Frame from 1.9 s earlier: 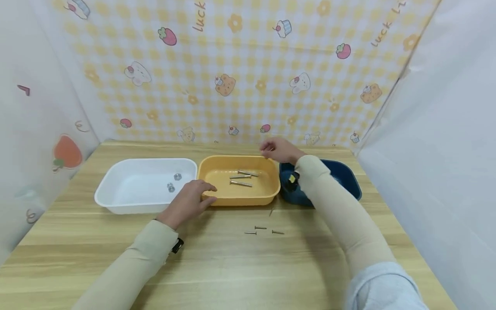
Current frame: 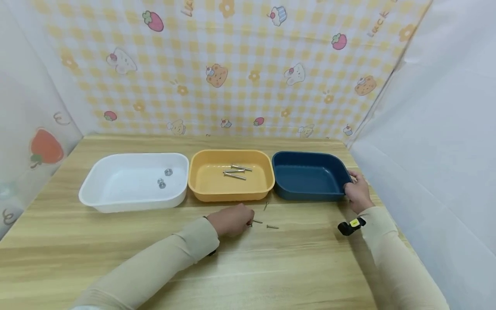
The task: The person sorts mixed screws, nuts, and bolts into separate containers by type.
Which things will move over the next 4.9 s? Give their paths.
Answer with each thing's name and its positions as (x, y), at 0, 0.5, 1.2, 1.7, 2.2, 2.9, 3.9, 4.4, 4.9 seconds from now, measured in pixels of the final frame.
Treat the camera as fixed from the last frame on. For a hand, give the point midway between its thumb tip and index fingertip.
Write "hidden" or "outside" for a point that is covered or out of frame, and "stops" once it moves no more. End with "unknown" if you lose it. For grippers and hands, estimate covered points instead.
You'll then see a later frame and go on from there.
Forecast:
small metal screw: (257, 222) (262, 215) stops
small metal screw: (273, 226) (273, 226) (273, 226) (273, 226) (273, 226) (273, 226) hidden hidden (300, 186)
left hand: (245, 229) (253, 221) (286, 183) (300, 171) (293, 164) (304, 165) (267, 229) (274, 226) (303, 190)

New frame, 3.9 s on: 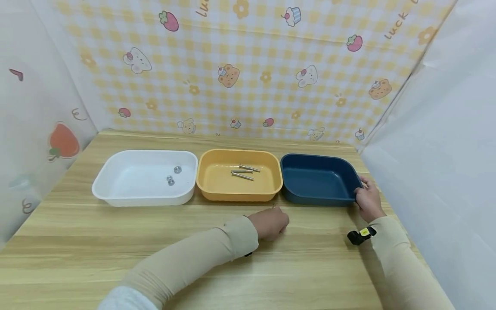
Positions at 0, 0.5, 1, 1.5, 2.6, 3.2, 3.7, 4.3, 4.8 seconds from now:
small metal screw: hidden hidden (311, 190) hidden (317, 175) stops
left hand: (275, 232) (282, 229) (313, 194) (315, 176) (311, 172) (283, 208) (269, 214) (270, 219) (284, 210)

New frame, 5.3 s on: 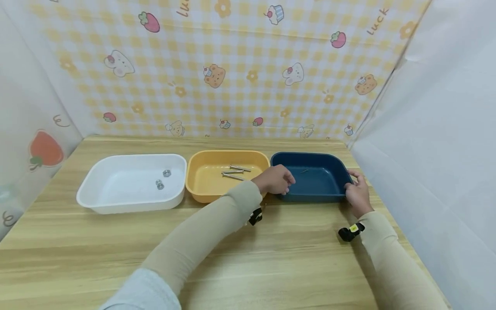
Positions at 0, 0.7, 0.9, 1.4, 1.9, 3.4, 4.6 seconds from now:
left hand: (288, 186) (294, 175) (296, 175) (298, 175) (276, 206) (279, 204) unknown

